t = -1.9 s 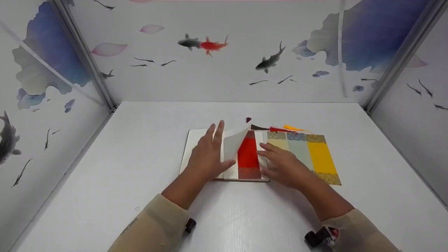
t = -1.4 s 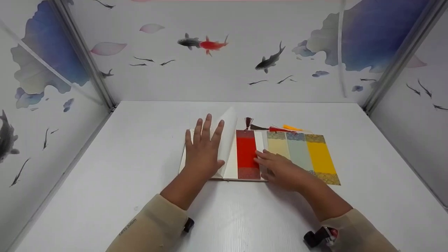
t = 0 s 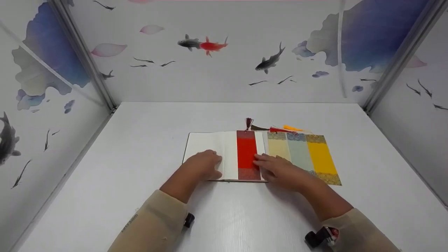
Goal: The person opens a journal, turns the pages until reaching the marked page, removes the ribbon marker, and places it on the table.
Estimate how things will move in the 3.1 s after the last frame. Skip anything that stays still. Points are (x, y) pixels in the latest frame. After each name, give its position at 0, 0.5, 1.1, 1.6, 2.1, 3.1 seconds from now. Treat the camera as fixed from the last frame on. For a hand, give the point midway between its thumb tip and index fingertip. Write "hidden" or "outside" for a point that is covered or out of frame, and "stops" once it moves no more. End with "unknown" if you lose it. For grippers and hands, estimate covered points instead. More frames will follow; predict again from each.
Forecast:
red bookmark with tassel: (248, 155) (247, 154) (248, 155) (256, 155) (256, 155) (262, 151)
right hand: (258, 169) (243, 162) (239, 160) (247, 161) (258, 151) (273, 142)

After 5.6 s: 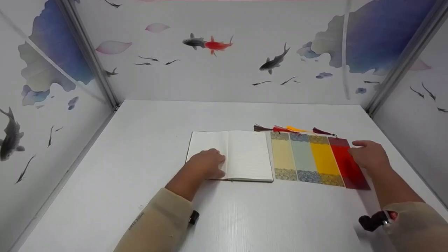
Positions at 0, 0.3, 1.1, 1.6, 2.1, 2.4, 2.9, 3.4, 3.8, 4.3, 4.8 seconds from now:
brown journal with white pages: (229, 155) (229, 156) (229, 155) (229, 156) (230, 155) (229, 155) (230, 154) (235, 151) (245, 152) (248, 153) (249, 151)
left hand: (227, 165) (227, 165) (227, 165) (226, 165) (209, 155) (198, 153) (197, 145) (214, 137) (232, 139) (249, 146) (259, 151)
right hand: (354, 150) (328, 145) (273, 152) (262, 165) unknown

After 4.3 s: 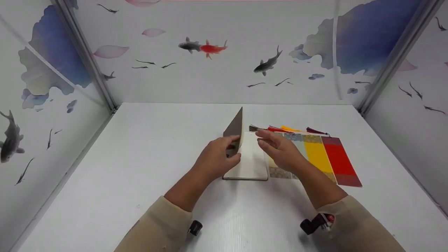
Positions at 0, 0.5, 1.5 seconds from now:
left hand: (243, 145) (253, 150) unknown

